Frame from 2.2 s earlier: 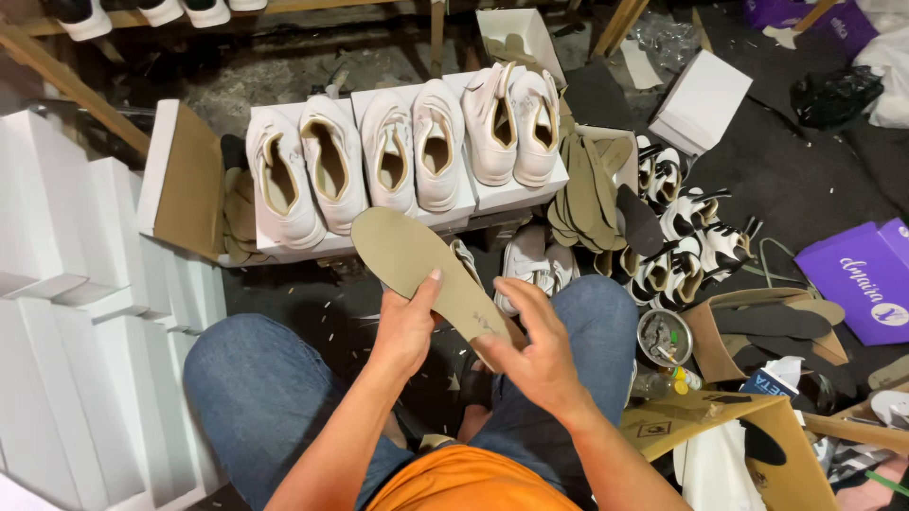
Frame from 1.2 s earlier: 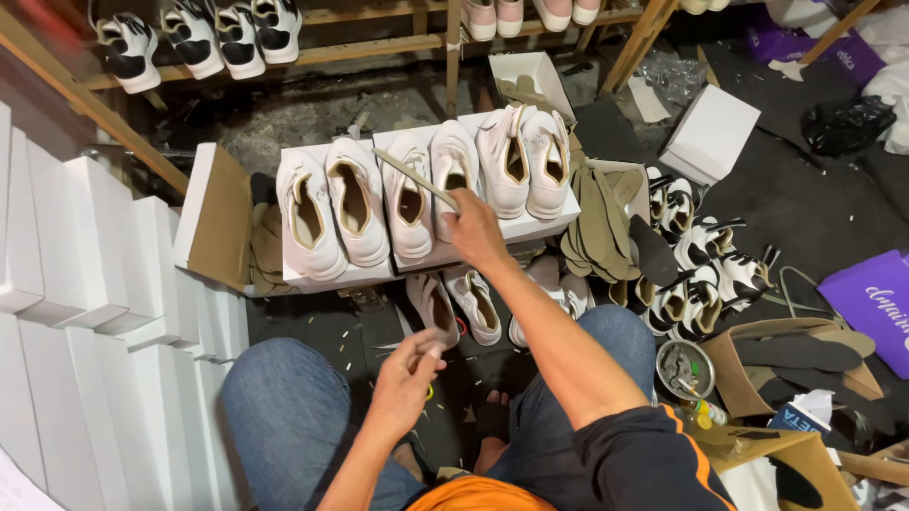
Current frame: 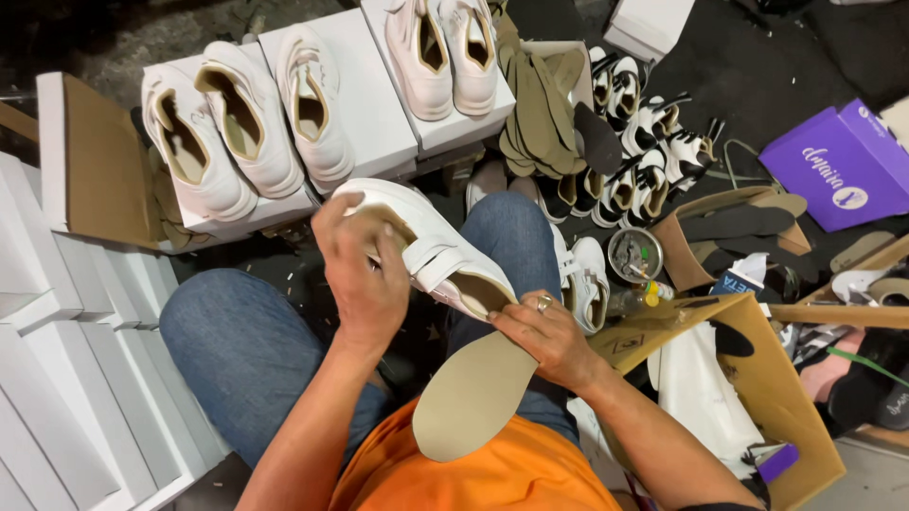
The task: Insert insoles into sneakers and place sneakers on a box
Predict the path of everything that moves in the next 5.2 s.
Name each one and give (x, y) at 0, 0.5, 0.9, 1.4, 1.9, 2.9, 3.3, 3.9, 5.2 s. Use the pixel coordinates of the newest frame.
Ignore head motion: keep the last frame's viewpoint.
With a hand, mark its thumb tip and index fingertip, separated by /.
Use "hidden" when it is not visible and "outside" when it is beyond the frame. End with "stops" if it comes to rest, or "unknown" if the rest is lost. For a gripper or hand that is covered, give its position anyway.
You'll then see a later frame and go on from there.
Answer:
tan insole: (480, 389) (477, 393) (510, 377) (515, 376) (521, 367) (637, 323) (612, 319) (559, 298) (570, 313)
white sneaker with straps: (430, 251) (432, 250) (469, 240) (487, 225) (487, 232) (517, 251) (519, 254) (520, 253) (532, 263)
left hand: (376, 223)/(380, 231) (446, 270)/(437, 242) (472, 246)/(459, 251) (517, 268)/(511, 256) (478, 247)/(469, 267) (520, 291)/(507, 297) (525, 296)/(518, 300) (532, 295)/(534, 291) (536, 305)/(544, 288)
right hand: (507, 328)/(488, 319) (508, 326)/(488, 318) (546, 319)/(525, 310) (554, 315)/(533, 307) (544, 321)/(536, 299) (651, 366)/(669, 330) (645, 360)/(660, 358) (571, 315)/(578, 326) (598, 348)/(597, 340)

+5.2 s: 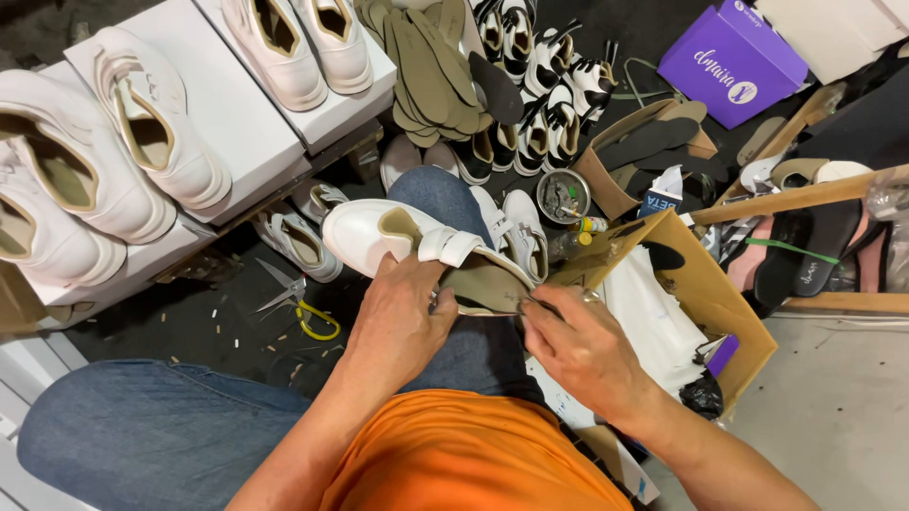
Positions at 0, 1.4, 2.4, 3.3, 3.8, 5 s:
white sneaker with straps: (426, 253) (430, 252) (437, 252) (438, 249) (436, 247) (417, 234)
left hand: (451, 290)/(456, 268) (453, 287)/(457, 266) (464, 289)/(468, 268) (460, 287)/(463, 269) (463, 280)/(463, 267) (453, 257)/(452, 250)
right hand: (522, 317)/(519, 309) (543, 295)/(515, 284) (516, 320)/(507, 288) (534, 307)/(533, 317) (518, 325)/(486, 292) (459, 309)/(465, 231)

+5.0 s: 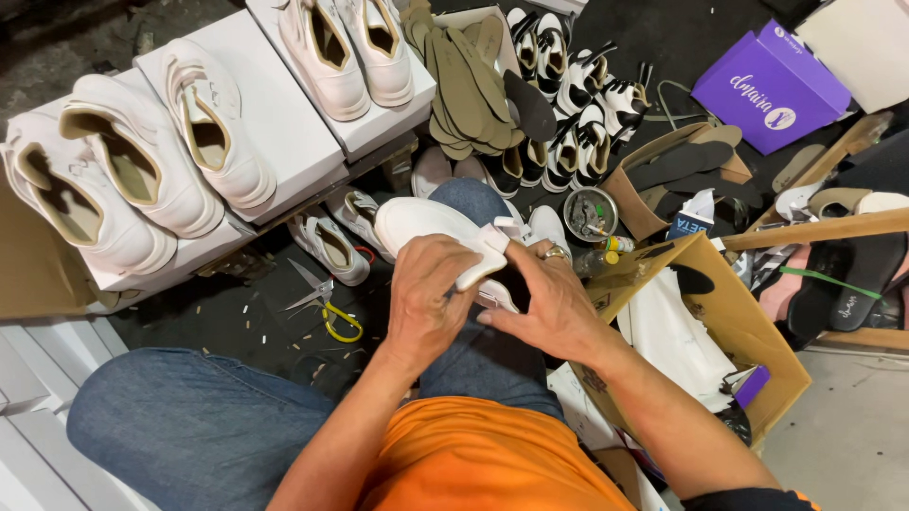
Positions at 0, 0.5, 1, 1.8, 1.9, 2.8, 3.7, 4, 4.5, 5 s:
white sneaker with straps: (452, 244) (455, 239) (458, 248) (462, 251) (464, 251) (471, 261) (249, 67) (270, 93) stops
white sneaker: (217, 128) (217, 128) (217, 128) (217, 128) (217, 128) (217, 128) (217, 128) (216, 124) (224, 163) (420, 253)
left hand: (486, 269)/(486, 262) (484, 281)/(462, 242) (522, 312)/(510, 274) (511, 311)/(484, 280) (505, 313)/(491, 272) (484, 301)/(469, 267) (274, 346)/(249, 322) (269, 335)/(243, 309) (223, 257)/(164, 226) (405, 275)/(404, 229)
right hand: (487, 320)/(497, 245) (485, 291)/(471, 257) (517, 259)/(503, 267) (522, 269)/(517, 282) (526, 264)/(519, 277) (525, 331)/(546, 318) (249, 146)/(246, 89) (216, 186)/(228, 167) (281, 233)/(297, 235) (468, 323)/(472, 339)

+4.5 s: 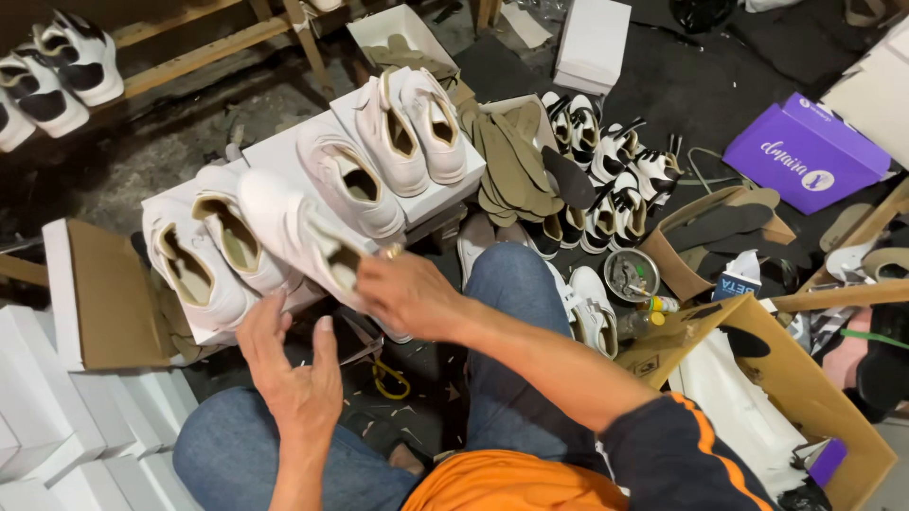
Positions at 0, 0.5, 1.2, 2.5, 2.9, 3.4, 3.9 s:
white sneaker: (313, 238) (477, 316) (496, 318) (498, 317) (498, 315) (489, 317) (487, 315)
tan insole: hidden hidden hidden (512, 261) (536, 246) (581, 354) (540, 337)
left hand: (320, 321)/(279, 295) (467, 336)/(468, 296) (479, 308)/(484, 281) (490, 285)/(497, 290) (512, 310)/(493, 261) (511, 312)/(517, 283) (532, 319)/(529, 291)
right hand: (361, 298)/(373, 300) (527, 382)/(531, 399) (545, 212)/(536, 199) (523, 275)/(517, 227) (549, 287)/(554, 246) (652, 399)/(648, 411) (537, 359)/(549, 358)

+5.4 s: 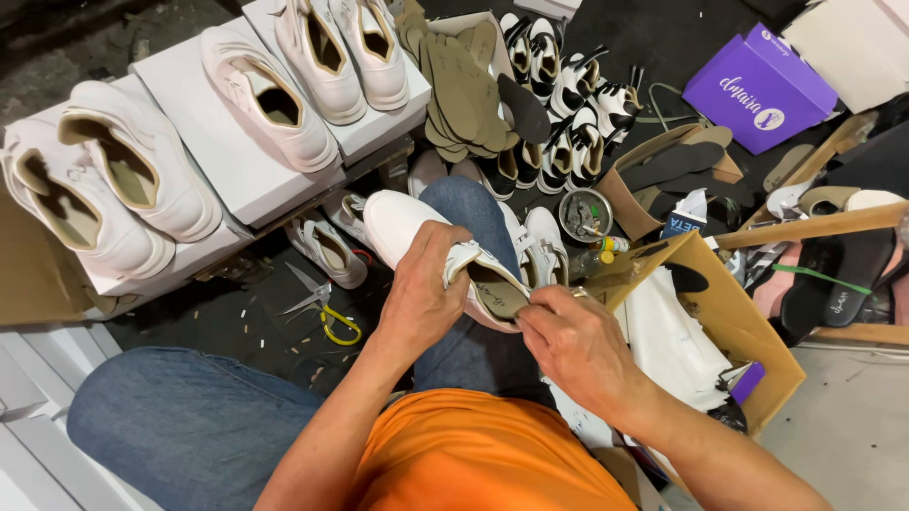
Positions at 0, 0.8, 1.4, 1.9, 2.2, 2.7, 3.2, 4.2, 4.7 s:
right hand: (519, 322)/(523, 321) (504, 310)/(516, 312) (505, 314)/(521, 320) (514, 310)/(522, 320) (496, 354)/(527, 337) (512, 343)/(528, 339) (511, 342)/(530, 343) (506, 341)/(527, 337) (500, 346)/(508, 328)

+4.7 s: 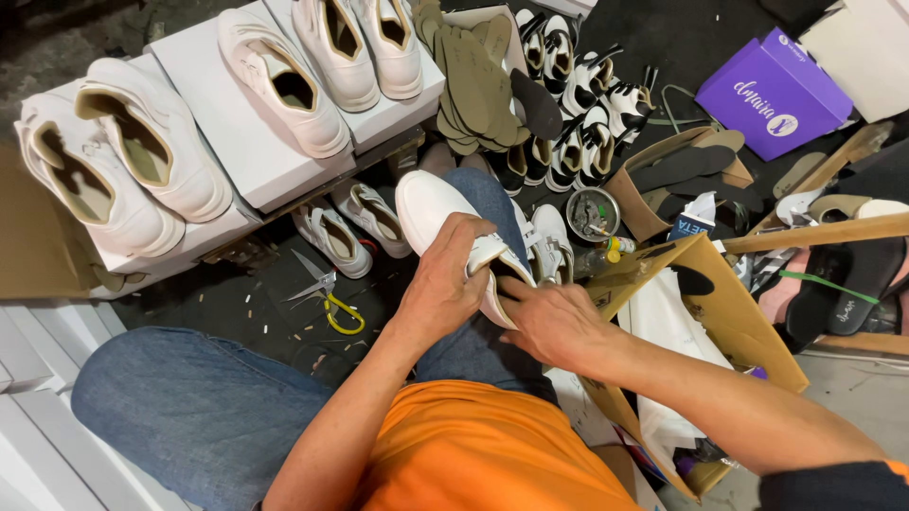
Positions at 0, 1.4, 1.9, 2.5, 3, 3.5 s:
white sneaker: (466, 247) (459, 256) (248, 142) (200, 121) (195, 120) (210, 114)
white sneaker: (156, 139) (156, 139) (156, 139) (145, 136) (111, 139) (132, 140)
left hand: (482, 262)/(496, 228) (484, 296)/(468, 235) (266, 344)/(219, 317) (200, 210)/(149, 162) (176, 205)/(159, 214) (201, 227)/(181, 237)
right hand: (505, 337)/(514, 319) (497, 334)/(519, 339) (284, 215)/(306, 217) (262, 210)/(244, 163) (369, 245)/(355, 228) (250, 162)/(228, 139)

